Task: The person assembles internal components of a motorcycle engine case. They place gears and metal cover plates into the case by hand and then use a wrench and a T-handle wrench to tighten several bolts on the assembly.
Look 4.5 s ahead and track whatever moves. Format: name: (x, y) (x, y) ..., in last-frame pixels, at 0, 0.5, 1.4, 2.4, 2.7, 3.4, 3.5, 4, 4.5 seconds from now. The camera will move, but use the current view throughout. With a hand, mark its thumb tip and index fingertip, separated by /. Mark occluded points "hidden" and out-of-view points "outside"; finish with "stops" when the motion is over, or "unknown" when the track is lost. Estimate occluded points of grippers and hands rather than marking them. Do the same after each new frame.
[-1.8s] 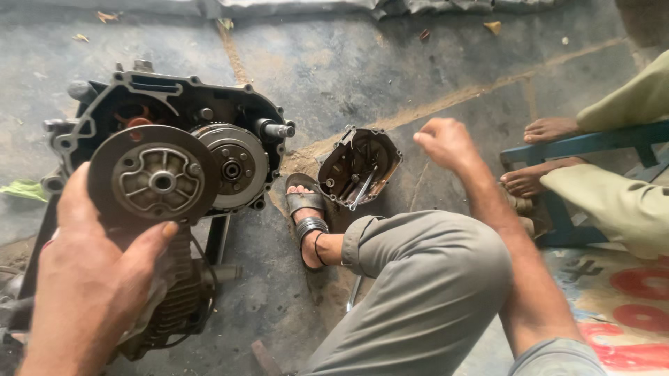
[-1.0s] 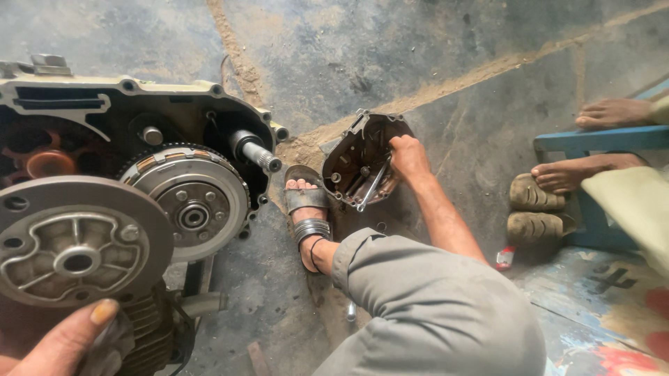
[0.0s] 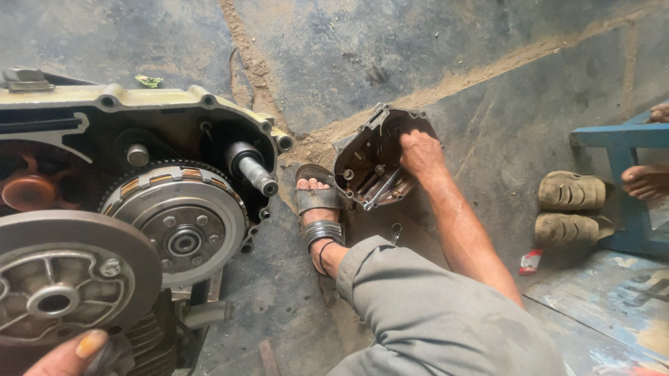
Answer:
small metal bolt: hidden (401, 148) hidden outside outside outside outside hidden hidden
left hand: (100, 321)/(50, 295) (83, 334)/(25, 287) outside outside outside outside outside outside outside

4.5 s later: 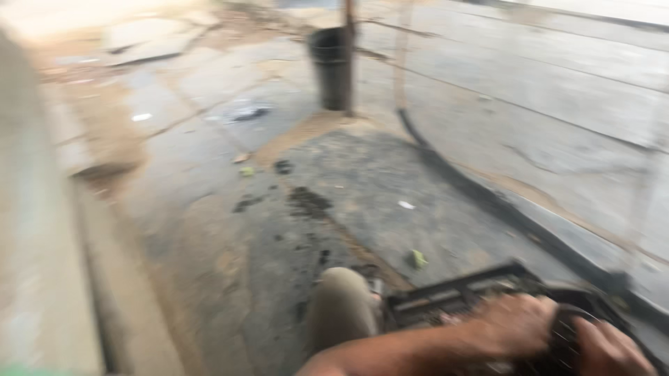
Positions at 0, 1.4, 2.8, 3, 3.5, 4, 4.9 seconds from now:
left hand: (546, 329)/(540, 320) (558, 330)/(556, 295) stops
right hand: (581, 341)/(582, 321) (580, 322)/(583, 321) (581, 317)/(589, 316) (573, 307)/(587, 326) (569, 312)/(586, 330) (569, 312)/(590, 325) (570, 323)/(590, 323)

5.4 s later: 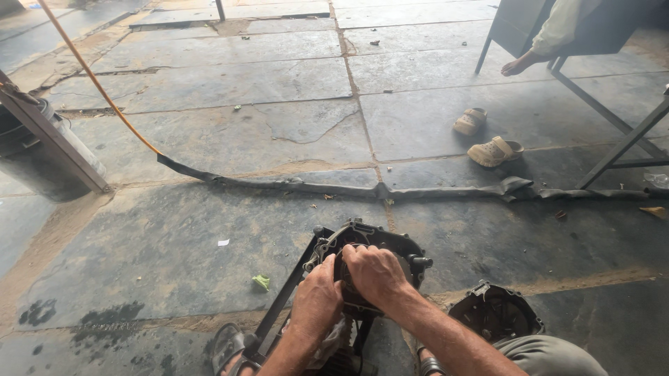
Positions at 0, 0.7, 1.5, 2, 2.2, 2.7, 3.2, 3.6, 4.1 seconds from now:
left hand: (343, 282)/(330, 256) (343, 281)/(330, 255) (343, 282)/(330, 257) (344, 282)/(331, 256) (344, 280)/(330, 256) (344, 282)/(331, 257) (344, 276)/(331, 251) (351, 260)/(344, 253) (350, 261)/(345, 259)
right hand: (350, 262)/(354, 257) (350, 263)/(356, 257) (346, 261)/(357, 258) (352, 265)/(357, 258) (352, 261)/(357, 260) (353, 260)/(358, 257) (348, 258)/(357, 257) (359, 248)/(371, 252) (375, 265)/(385, 257)

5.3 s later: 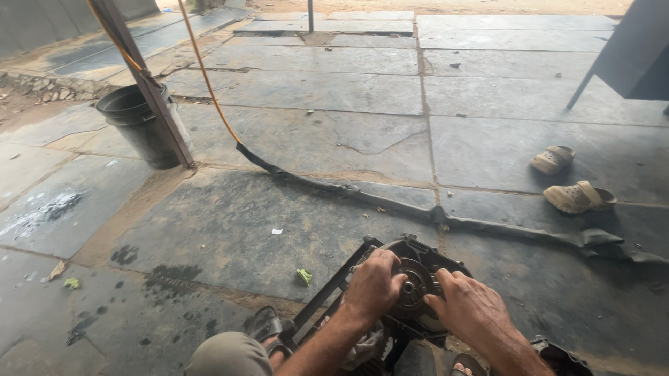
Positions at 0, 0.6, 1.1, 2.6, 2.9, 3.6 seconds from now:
right hand: (428, 300)/(442, 287) (419, 329)/(431, 316) (423, 332)/(432, 316) unknown

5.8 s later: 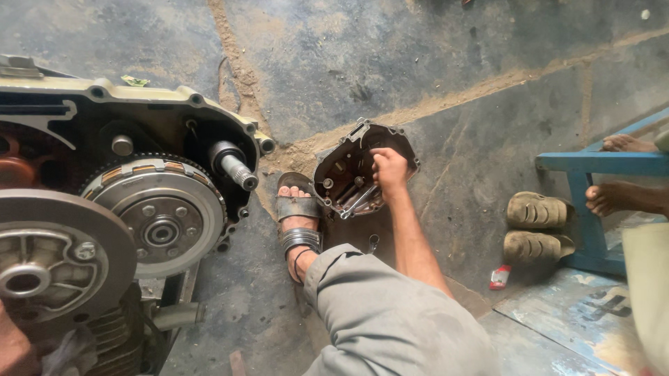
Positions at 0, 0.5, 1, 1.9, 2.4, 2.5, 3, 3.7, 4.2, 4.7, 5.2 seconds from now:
right hand: (378, 157)/(374, 150) (375, 162)/(369, 153) (367, 162)/(367, 162) (361, 177)/(359, 174) (386, 175)/(388, 167) (384, 178)/(384, 170) (370, 182)/(372, 175) (372, 181)/(372, 177) (358, 187)/(362, 179) (459, 163)/(463, 158) outside

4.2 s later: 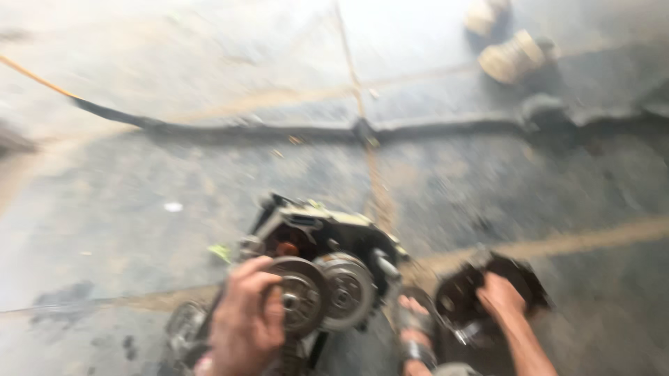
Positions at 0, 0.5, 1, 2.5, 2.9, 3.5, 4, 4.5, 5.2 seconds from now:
small metal bolt: hidden (561, 246) hidden outside (253, 374) (255, 373) (260, 370) outside outside
left hand: (277, 287)/(271, 274) (278, 335)/(262, 304) outside/(305, 363) (254, 364)/(267, 342) (251, 369)/(264, 345) (249, 373)/(250, 332) (257, 356)/(248, 306) (261, 375)/(256, 313) (225, 374)/(225, 343)
right hand: (482, 289)/(487, 282) (570, 261)/(574, 258) outside outside outside outside outside outside outside/(281, 372)

